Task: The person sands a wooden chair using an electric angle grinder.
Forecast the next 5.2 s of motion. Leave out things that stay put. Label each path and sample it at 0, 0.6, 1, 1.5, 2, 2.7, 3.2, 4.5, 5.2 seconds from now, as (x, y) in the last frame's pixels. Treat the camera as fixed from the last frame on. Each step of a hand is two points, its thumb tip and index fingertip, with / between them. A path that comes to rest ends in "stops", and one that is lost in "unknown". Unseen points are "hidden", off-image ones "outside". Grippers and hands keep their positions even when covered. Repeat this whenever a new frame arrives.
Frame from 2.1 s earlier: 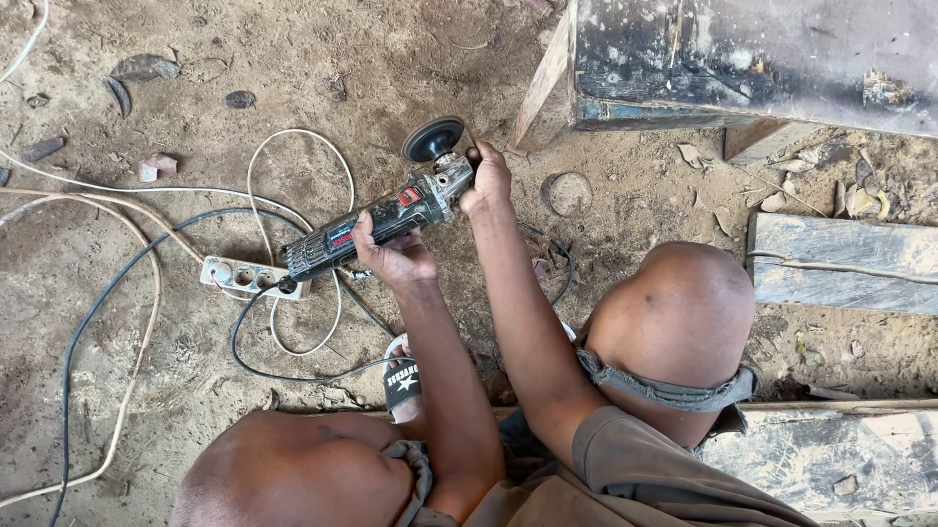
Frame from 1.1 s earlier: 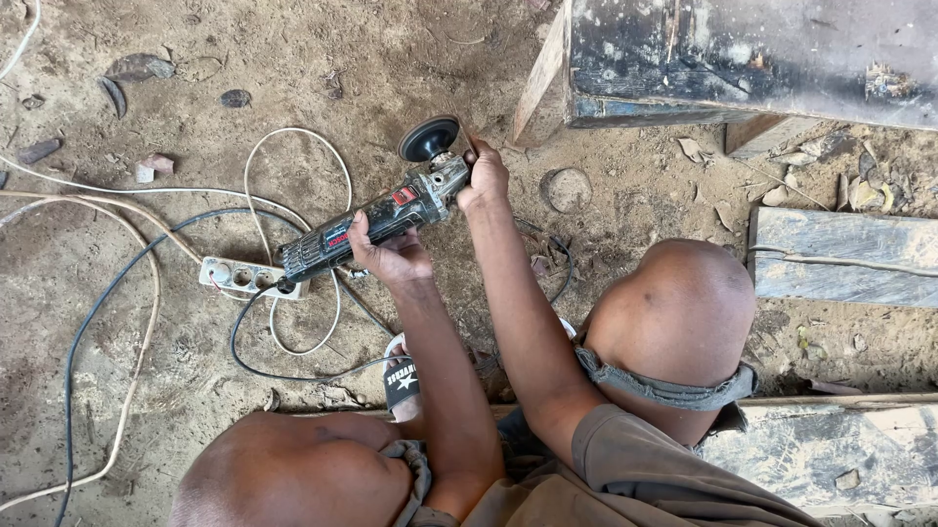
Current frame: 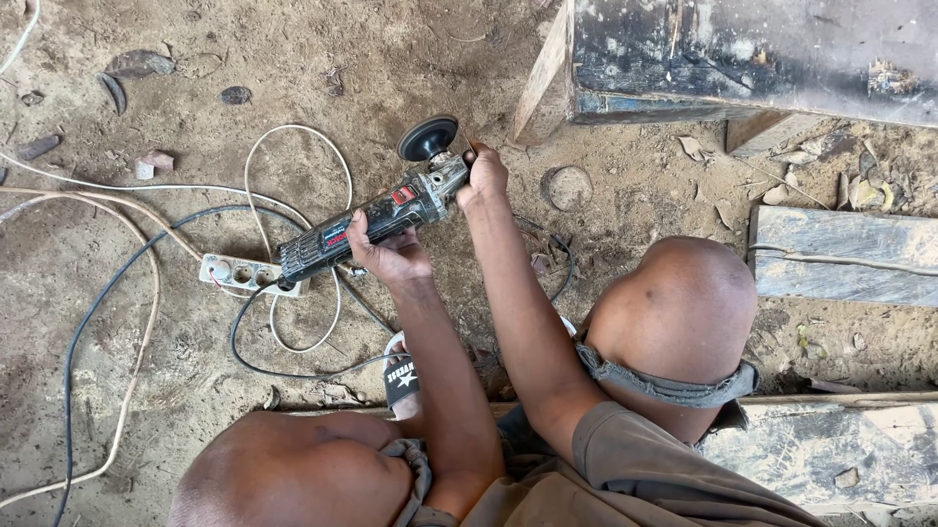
round reddish sanding disc: (469, 143) (470, 147) (470, 147) (468, 146) (468, 143) (471, 134) (473, 129) (485, 142) (601, 131)
right hand: (475, 140)/(474, 148) (475, 142)/(475, 151) (472, 140)/(473, 151) (472, 137)/(474, 151) (472, 132)/(480, 154) (464, 152)/(464, 160) (477, 123)/(473, 131) (482, 138)/(480, 142) (542, 117)/(570, 81)

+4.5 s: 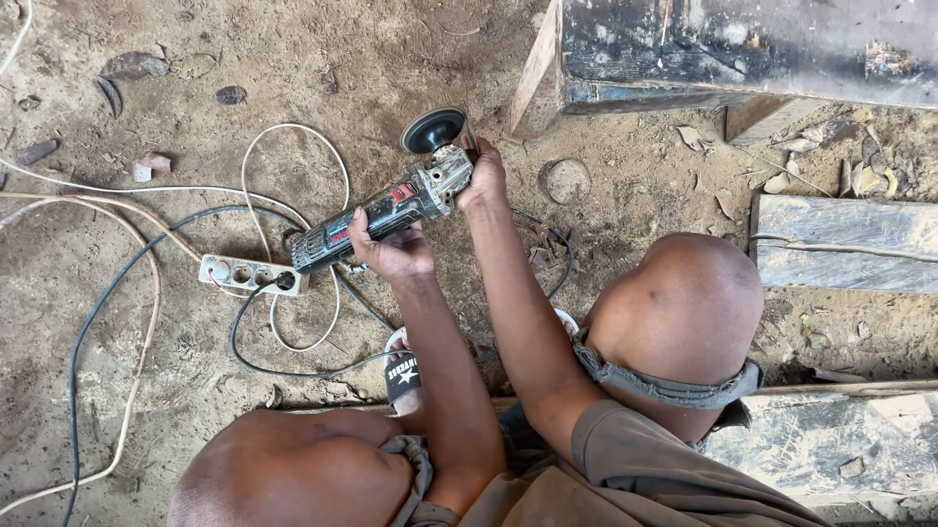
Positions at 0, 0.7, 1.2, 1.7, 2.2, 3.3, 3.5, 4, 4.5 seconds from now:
black angle grinder: (383, 212) (374, 213) (397, 138) hidden hidden hidden hidden hidden hidden
round reddish sanding disc: (471, 138) (560, 112) outside hidden hidden hidden hidden hidden hidden
left hand: (354, 211)/(364, 208) (341, 219)/(354, 213) (343, 131)/(349, 118) unknown
right hand: (475, 137)/(473, 141) (526, 111)/(554, 75) outside unknown

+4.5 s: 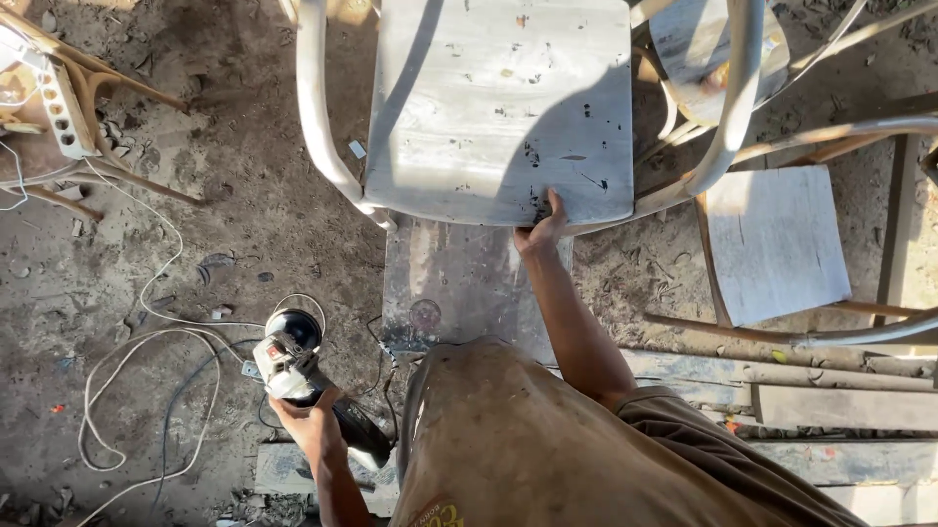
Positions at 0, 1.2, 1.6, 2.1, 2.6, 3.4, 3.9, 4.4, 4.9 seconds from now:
black angle grinder: (311, 388) (354, 335) (376, 275) (423, 242) (530, 241) (523, 242) (424, 249) (539, 253) (406, 244)
whitewashed wooden armchair: (501, 105) (485, 125) (482, 120) (553, 119) (577, 112) (566, 113) (545, 123) (523, 134) (528, 132)
left hand: (334, 395)/(279, 374) (376, 345)/(339, 313) (411, 273)/(363, 251) (440, 254)/(404, 217) (542, 258)/(519, 208) (537, 259)/(516, 211) (443, 255)/(408, 231) (549, 268)/(523, 219) (429, 247)/(392, 228)
right hand: (552, 192)/(546, 189) (531, 202)/(525, 202) (567, 238)/(581, 237) (700, 150)/(696, 157) (711, 141)/(698, 148) (693, 139)/(686, 148) (684, 139)/(680, 148) (679, 135)/(683, 132) (680, 143)/(676, 144)

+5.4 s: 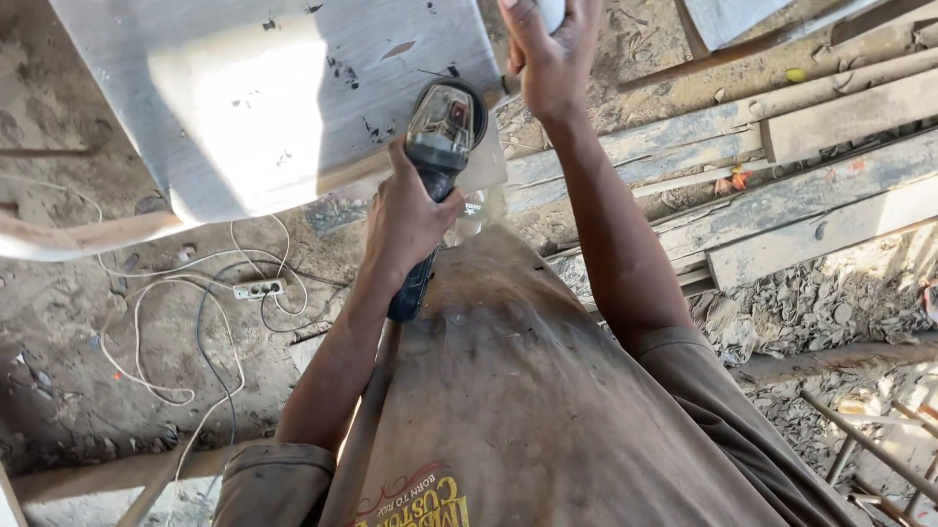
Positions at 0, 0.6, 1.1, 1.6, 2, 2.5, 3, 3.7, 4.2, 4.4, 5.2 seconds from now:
black angle grinder: (432, 179) (361, 219) (323, 268) (388, 242) (316, 261) (297, 267) (380, 268) (404, 256) (307, 269) (306, 269) (430, 226)
whitewashed wooden armchair: (286, 88) (278, 98) (291, 115) (323, 117) stops
left hand: (453, 197)/(404, 135) (385, 234)/(330, 190) (353, 269)/(318, 249) (407, 237)/(356, 213) (316, 249)/(276, 244) (303, 252)/(258, 252) (386, 264)/(329, 245) (406, 244)/(369, 227) (287, 265)/(261, 261) (282, 268)/(259, 262) (434, 217)/(398, 192)
right hand: outside outside (505, 2)/outside (402, 267)/(399, 246) (338, 282)/(343, 247) (301, 289)/(321, 251) (407, 291)/(408, 253) (407, 269)/(424, 256) (348, 275)/(345, 245) (341, 277)/(352, 237) (446, 246)/(461, 209)

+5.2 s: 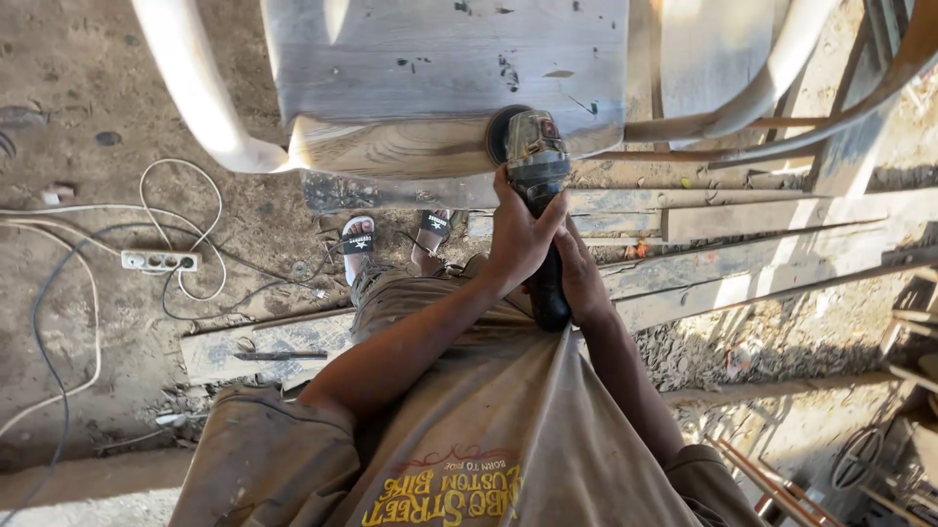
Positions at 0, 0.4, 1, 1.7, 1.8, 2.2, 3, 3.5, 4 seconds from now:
black angle grinder: (539, 202) (535, 192) (580, 180) (639, 174) (657, 170) (611, 171) (471, 222) (541, 219) (352, 203)
left hand: (577, 191)/(512, 162) (570, 184)/(513, 157) (619, 179)/(558, 144) (679, 178)/(634, 145) (688, 177)/(648, 145) (641, 169)/(585, 131) (512, 214)/(436, 186) (582, 214)/(509, 181) (380, 184)/(309, 178)
right hand: (553, 224)/(555, 197) (548, 208)/(523, 217) (601, 207)/(587, 179) (656, 198)/(649, 175) (667, 194)/(659, 172) (639, 195)/(621, 168) (494, 254)/(488, 219) (555, 243)/(545, 217) (383, 225)/(377, 193)

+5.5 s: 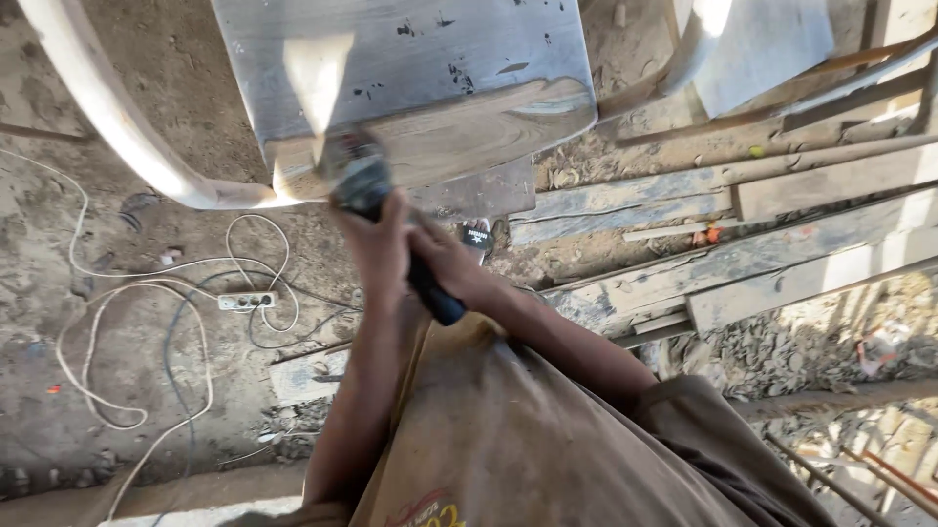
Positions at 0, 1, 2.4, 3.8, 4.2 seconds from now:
black angle grinder: (381, 212) (626, 118) (343, 192) (618, 146) (457, 181)
left hand: (407, 184)/(347, 183) (661, 109)/(611, 74) (360, 158)/(301, 160) (652, 128)/(577, 111) (483, 155)/(420, 163)
right hand: (401, 232)/(400, 213) (639, 140)/(632, 116) (369, 206)/(370, 174) (634, 169)/(624, 149) (487, 192)/(487, 168)

